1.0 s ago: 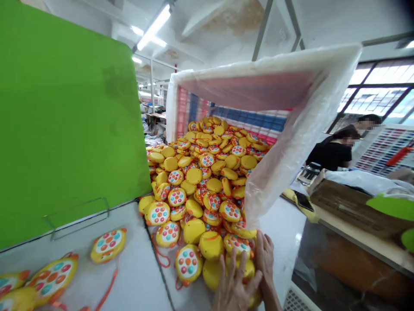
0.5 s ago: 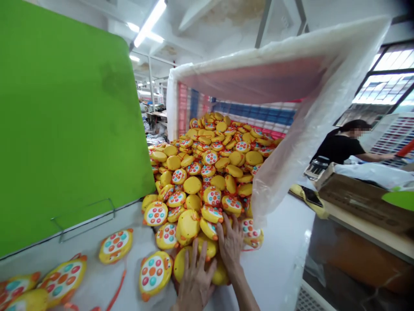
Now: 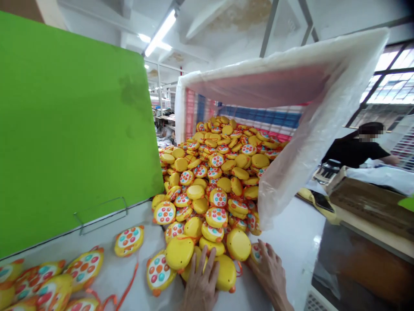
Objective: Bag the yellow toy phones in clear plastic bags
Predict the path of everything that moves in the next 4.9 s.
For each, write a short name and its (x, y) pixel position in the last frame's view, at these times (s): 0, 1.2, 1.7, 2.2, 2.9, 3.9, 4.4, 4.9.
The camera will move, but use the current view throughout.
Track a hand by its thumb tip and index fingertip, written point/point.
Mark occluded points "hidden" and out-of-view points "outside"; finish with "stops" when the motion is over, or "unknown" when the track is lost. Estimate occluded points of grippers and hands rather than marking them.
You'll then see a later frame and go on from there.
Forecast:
yellow duck toy phone: (222, 272) outside hidden hidden outside stops
yellow duck toy phone: (160, 270) (160, 270) (160, 270) (160, 270) (160, 270) outside outside outside
yellow duck toy phone: (212, 246) (196, 270) stops
yellow duck toy phone: (258, 253) (256, 273) stops
left hand: (218, 281)/(219, 262) outside outside unknown
right hand: (250, 254)/(258, 242) outside outside outside outside/(163, 290) outside outside outside

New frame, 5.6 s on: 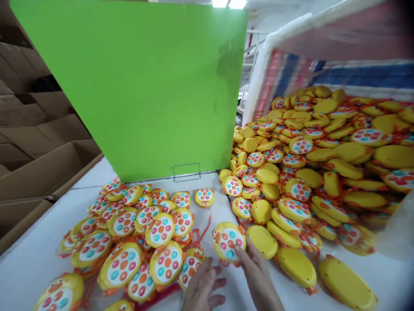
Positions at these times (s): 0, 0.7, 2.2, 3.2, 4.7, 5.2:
yellow duck toy phone: (228, 241) (223, 286) (196, 184) stops
yellow duck toy phone: (261, 241) (261, 241) (238, 251) (225, 285) (230, 257) (230, 257)
yellow duck toy phone: (297, 267) (297, 267) (297, 267) (297, 267) (238, 290) (236, 294)
left hand: (210, 266)/(212, 260) (219, 289)/(213, 260) (221, 269)/(222, 262) (223, 295)/(213, 265) (232, 289)/(226, 264) outside/(226, 267)
right hand: (235, 245)/(232, 232) (234, 279)/(223, 268) (253, 251)/(252, 238) (236, 285)/(233, 264) (254, 290)/(247, 281) (247, 289)/(243, 277)

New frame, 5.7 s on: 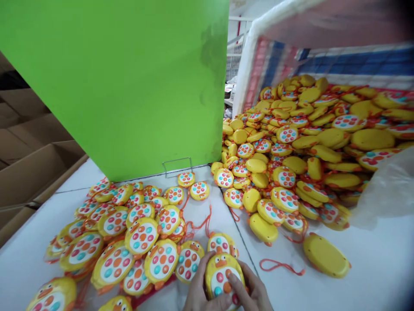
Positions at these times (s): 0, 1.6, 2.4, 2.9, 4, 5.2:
yellow duck toy phone: (224, 278) (155, 177) stops
yellow duck toy phone: (263, 228) (245, 238) (225, 259) (225, 273) (193, 205) (193, 205)
yellow duck toy phone: (326, 255) (326, 255) (326, 255) (326, 255) (277, 269) hidden
left hand: (228, 291)/(216, 253) (226, 260)/(226, 253) (223, 273)/(221, 265) (218, 277)/(213, 257) unknown
right hand: (233, 271)/(234, 261) (255, 243)/(251, 233) (235, 261)/(233, 254) (230, 268)/(228, 258) (284, 263)/(274, 257) unknown

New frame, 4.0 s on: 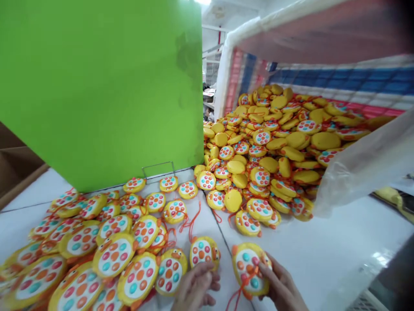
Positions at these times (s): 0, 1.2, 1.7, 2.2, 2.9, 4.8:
yellow duck toy phone: (251, 268) hidden (149, 181) stops
yellow duck toy phone: (233, 200) (233, 200) (230, 198) (206, 238) (198, 265) (139, 186)
yellow duck toy phone: (216, 200) (216, 200) (216, 200) (216, 200) (216, 200) (198, 255)

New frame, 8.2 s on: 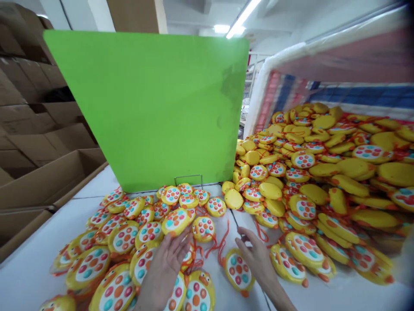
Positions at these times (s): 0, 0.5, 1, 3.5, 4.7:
yellow duck toy phone: (234, 200) (232, 195) (229, 258) hidden hidden
yellow duck toy phone: hidden hidden hidden (238, 292) (180, 213)
yellow duck toy phone: (288, 263) (288, 263) (288, 263) (288, 263) (272, 256)
right hand: (238, 238)/(236, 230) (226, 200)/(227, 192) (240, 244)/(234, 234) (246, 293)/(240, 283) (273, 260)/(279, 244)

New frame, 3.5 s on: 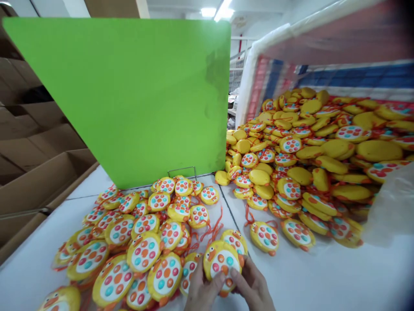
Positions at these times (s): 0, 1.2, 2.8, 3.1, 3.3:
yellow duck toy phone: (222, 263) (169, 202) stops
yellow duck toy phone: (264, 236) (260, 234) hidden (172, 218) (172, 218)
yellow duck toy phone: (298, 233) (298, 233) (296, 230) (286, 237) (277, 249)
right hand: (233, 266)/(229, 259) (260, 238)/(266, 224) (277, 240)/(281, 231) (280, 243)/(282, 232) (276, 253)/(279, 238)

